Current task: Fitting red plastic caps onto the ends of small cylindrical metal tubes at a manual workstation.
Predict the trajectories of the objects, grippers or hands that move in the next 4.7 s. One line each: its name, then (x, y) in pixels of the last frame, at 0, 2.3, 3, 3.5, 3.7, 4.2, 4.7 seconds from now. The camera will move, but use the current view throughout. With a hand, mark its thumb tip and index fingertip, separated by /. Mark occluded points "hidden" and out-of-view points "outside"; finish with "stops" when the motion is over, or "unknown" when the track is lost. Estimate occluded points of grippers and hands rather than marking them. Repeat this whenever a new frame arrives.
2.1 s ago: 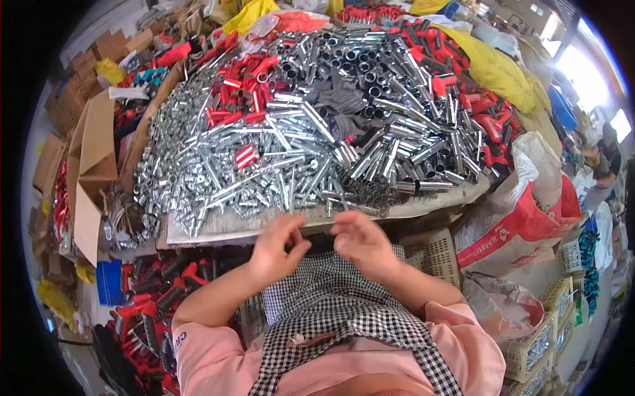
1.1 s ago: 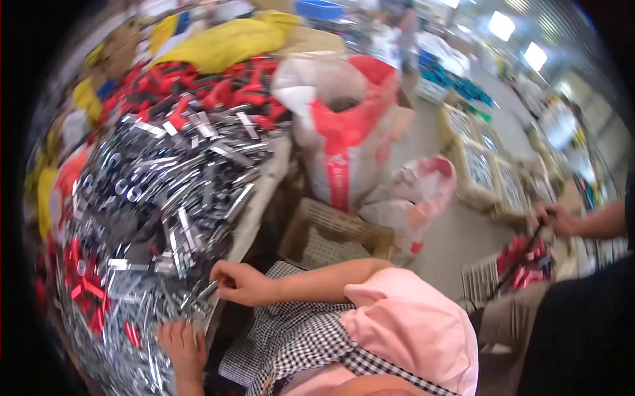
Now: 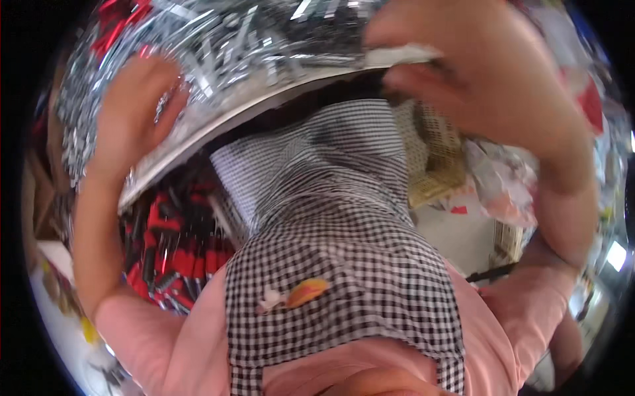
left hand: (178, 93)/(175, 76) (237, 331)/(234, 316) (242, 294)/(247, 293) (275, 209)/(286, 208) (273, 220)/(285, 208) (248, 189)/(252, 198) (322, 203)/(312, 216)
right hand: (416, 85)/(397, 54) (475, 183)/(468, 180) (386, 175)/(388, 182) (361, 170)/(356, 169) (376, 178)/(364, 173) (358, 170)/(366, 181) (324, 182)/(329, 188)

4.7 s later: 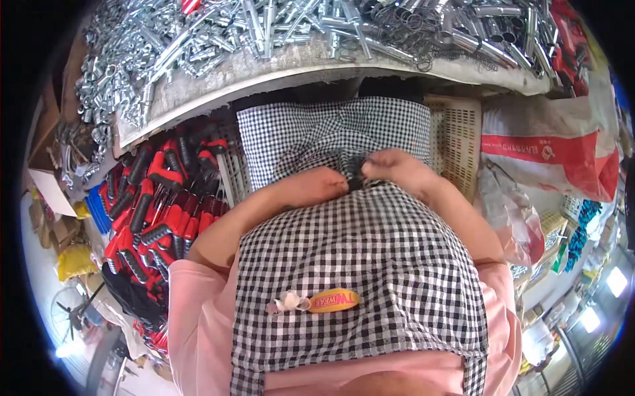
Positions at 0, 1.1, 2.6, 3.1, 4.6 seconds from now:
left hand: (349, 188)/(334, 199) (338, 192)/(328, 202) (330, 180)/(335, 174) unknown
right hand: (360, 168)/(361, 175) (352, 197)/(359, 201) (359, 186)/(343, 169) (367, 153)/(355, 129) (378, 40)/(396, 48)

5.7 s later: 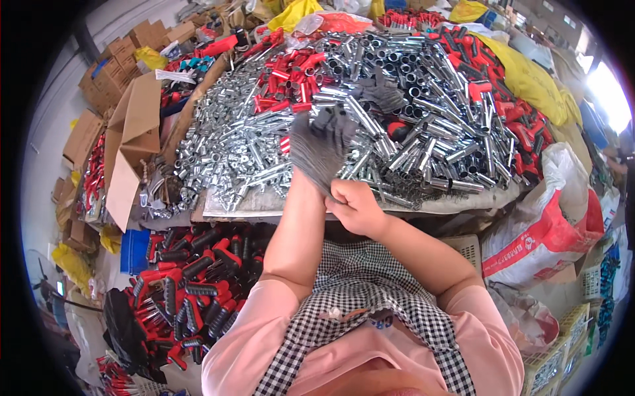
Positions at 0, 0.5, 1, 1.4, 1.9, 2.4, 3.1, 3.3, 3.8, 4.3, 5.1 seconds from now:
left hand: (298, 112)/(327, 111) (348, 87)/(377, 75) (398, 88)/(390, 90) (398, 102)/(397, 98) (392, 89)/(384, 80) (395, 119)/(388, 109) (398, 160)/(405, 154) (401, 163)/(403, 160) (396, 162)/(395, 158) (390, 161)/(394, 157) (393, 175)/(404, 169)
right hand: (324, 204)/(345, 204) (332, 201)/(354, 199) (379, 155)/(391, 153) (411, 136)/(426, 142) (386, 129)/(398, 103) (414, 130)/(420, 136) (399, 112)/(384, 111) (400, 105)/(381, 111) (395, 97)/(368, 112) (391, 105)/(377, 104) (414, 95)/(362, 93)

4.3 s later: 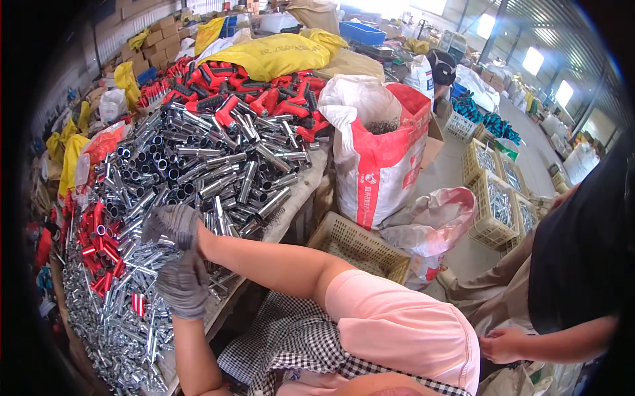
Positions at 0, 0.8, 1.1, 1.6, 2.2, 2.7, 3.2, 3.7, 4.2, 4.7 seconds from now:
stepped chrome socket tube: hidden hidden hidden hidden hidden hidden (207, 348) (206, 329) (209, 322) (213, 294)
left hand: (194, 261)/(192, 257) (205, 271)/(205, 259) (177, 250)/(156, 234) (246, 272)/(244, 265) (216, 321)/(195, 320) (162, 319)/(159, 319) (205, 354)/(191, 345) (209, 335)/(195, 322) (215, 326)/(197, 310) (224, 299)/(196, 279)
right hand: (156, 215)/(149, 224) (156, 198)/(132, 230) (162, 189)/(150, 209) (211, 176)/(158, 191) (220, 281)/(215, 287) (227, 313)/(228, 316) (227, 349)/(216, 340) (238, 340)/(230, 336) (226, 334)/(220, 330) (229, 301)/(219, 301)

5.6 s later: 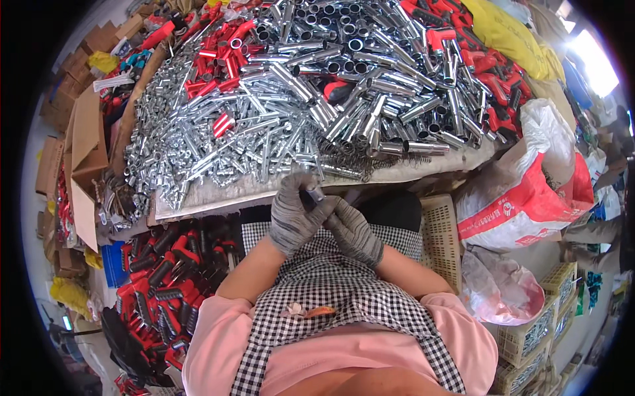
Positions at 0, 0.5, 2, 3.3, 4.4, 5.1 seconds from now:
stepped chrome socket tube: (316, 195) (354, 193) (272, 162) (261, 175) (327, 201) (345, 165)
left hand: (331, 205)/(312, 178) (291, 193)/(282, 187) (237, 170)/(229, 153) (139, 130)/(137, 124) (316, 190)/(312, 188) (292, 92)/(287, 77)
right hand: (325, 214)/(318, 205) (350, 210)/(348, 206) (272, 179)/(277, 167) (263, 186)/(265, 172) (330, 221)/(326, 188) (347, 189)/(351, 162)

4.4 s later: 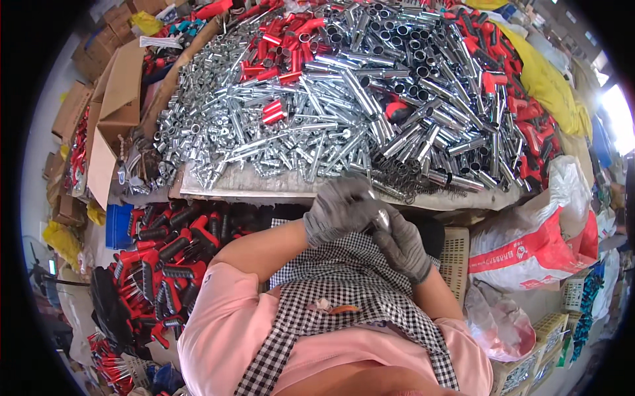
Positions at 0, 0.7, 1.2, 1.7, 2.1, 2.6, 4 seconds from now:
stepped chrome socket tube: (379, 215) (402, 184) (428, 165) (399, 166) (382, 185) (348, 212) (399, 192)
slim chrome tube: hidden hidden (347, 65) (321, 73) hidden hidden hidden
left hand: (375, 202)/(368, 200) (352, 100)/(349, 84) (335, 75)/(333, 71) (307, 84)/(301, 79) (302, 162)/(311, 147) (334, 224)/(341, 201) (380, 94)/(379, 90)
right hand: (376, 234)/(379, 201) (401, 207)/(405, 182) (431, 191)/(439, 168) (409, 186)/(409, 171) (393, 202)/(395, 183) (365, 225)/(360, 205) (406, 209)/(404, 201)

